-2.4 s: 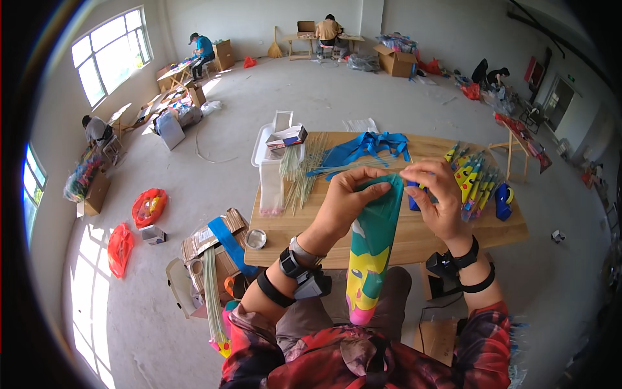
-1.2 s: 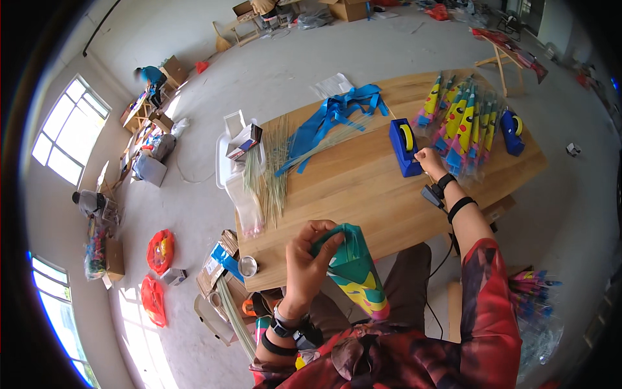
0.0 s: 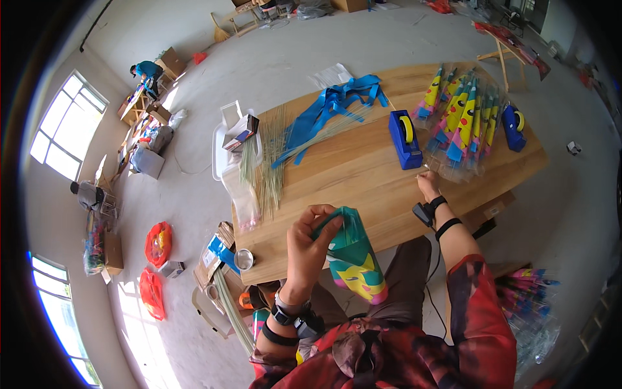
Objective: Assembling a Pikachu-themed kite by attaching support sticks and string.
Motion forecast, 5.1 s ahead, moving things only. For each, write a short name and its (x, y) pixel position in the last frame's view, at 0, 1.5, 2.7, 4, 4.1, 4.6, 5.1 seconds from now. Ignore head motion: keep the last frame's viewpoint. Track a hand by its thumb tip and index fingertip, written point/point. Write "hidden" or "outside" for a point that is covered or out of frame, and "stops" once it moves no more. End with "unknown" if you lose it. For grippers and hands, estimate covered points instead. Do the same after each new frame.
Pikachu kite sheet: (354, 258) (328, 286) (329, 289) (330, 293) (331, 292) (333, 288) (302, 238)
left hand: (338, 219)/(336, 213) (313, 231)/(318, 218) (322, 231)/(319, 223) (327, 233)/(324, 226) (327, 233)/(322, 226) (326, 232)/(319, 217) (276, 179)/(257, 142)
right hand: (413, 170)/(414, 175) (334, 218)/(322, 223) (323, 233)/(321, 225) (324, 225)/(323, 219) (320, 234)/(315, 226) (320, 229)/(327, 225) (278, 149)/(287, 146)

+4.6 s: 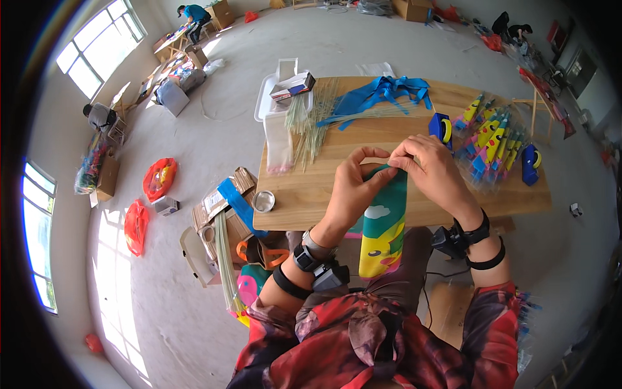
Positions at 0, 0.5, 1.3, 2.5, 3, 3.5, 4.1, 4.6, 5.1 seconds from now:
Pikachu kite sheet: (383, 226) (377, 163) (392, 99) (393, 115) (380, 106) (366, 169) (363, 172) (362, 171) (367, 168)
left hand: (394, 170)/(385, 158) (371, 109)/(366, 75) (344, 112)/(346, 102) (399, 59)/(409, 52) (343, 122)/(354, 117) (322, 204)/(331, 197) (355, 225)/(354, 203) (360, 226)/(358, 205) unknown
right hand: (393, 163)/(398, 162) (401, 80)/(407, 81) (468, 83)/(471, 87) (438, 157)/(442, 151) (453, 160)/(459, 143) (443, 196)/(441, 176) (415, 159)/(417, 152) (410, 139)/(412, 140) (421, 125)/(423, 112)

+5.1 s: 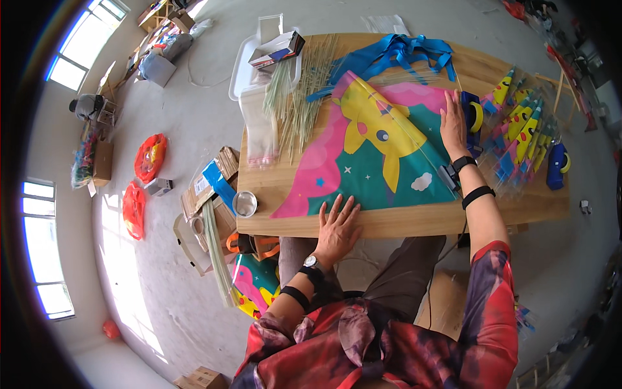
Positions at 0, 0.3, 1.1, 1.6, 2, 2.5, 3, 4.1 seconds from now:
Pikachu kite sheet: (371, 151) (382, 154) stops
thin pale support stick: hidden hidden hidden (290, 95) (363, 150) (412, 219) (400, 212) (373, 214)
right hand: (444, 106)/(448, 90) (408, 185)/(409, 163) unknown

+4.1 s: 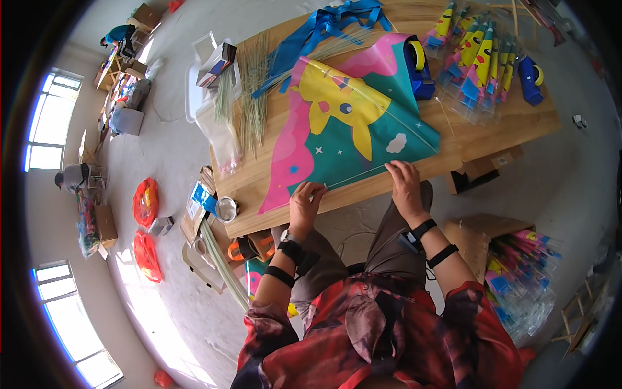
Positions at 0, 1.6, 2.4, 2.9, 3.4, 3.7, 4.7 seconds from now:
thin pale support stick: (346, 181) (330, 182) (321, 188) stops
left hand: (324, 190)/(321, 189) (322, 184)/(320, 182) (302, 199)/(296, 188) (290, 216)/(278, 201) (291, 216)/(279, 200) (303, 208)/(293, 189) (419, 85)/(418, 85)

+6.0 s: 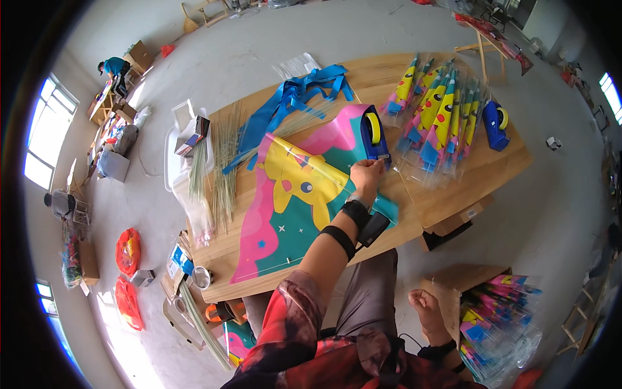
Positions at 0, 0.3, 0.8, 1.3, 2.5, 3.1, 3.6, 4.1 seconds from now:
left hand: (380, 159)/(380, 165) (382, 163)/(381, 164) (251, 218)/(251, 215) (224, 286)/(224, 281) (232, 280)/(234, 279) (235, 278)/(234, 279) (235, 277)/(225, 277) (236, 277)/(225, 276)
right hand: (410, 298)/(409, 296) (407, 297)/(407, 294) (385, 280)/(387, 278) (350, 257)/(351, 251) (353, 238)/(356, 236) (354, 237)/(356, 232) (354, 235)/(357, 225) (354, 234)/(357, 225)

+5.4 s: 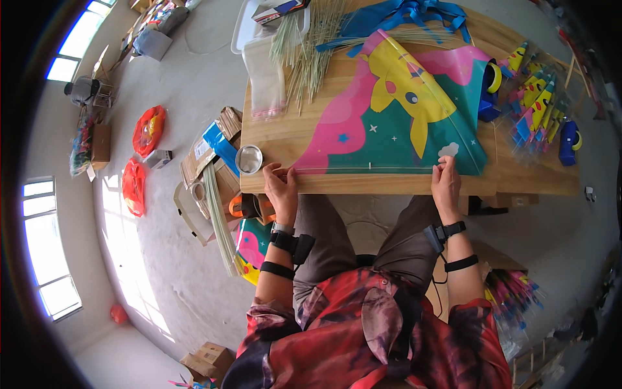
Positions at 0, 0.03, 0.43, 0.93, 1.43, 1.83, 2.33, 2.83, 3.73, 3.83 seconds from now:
left hand: (292, 169)/(278, 164) (292, 169)/(278, 164) (293, 168)/(280, 165) (293, 168)/(281, 163) (287, 168)/(277, 162) (326, 193)/(314, 164) unknown
right hand: (437, 167)/(443, 160) (436, 167)/(442, 160) (434, 167)/(440, 160) (434, 165)/(440, 159) (434, 164)/(439, 159) (434, 164)/(439, 158) (432, 164)/(437, 159) (437, 161)/(442, 155) (439, 184)/(435, 171) (438, 183)/(434, 171)

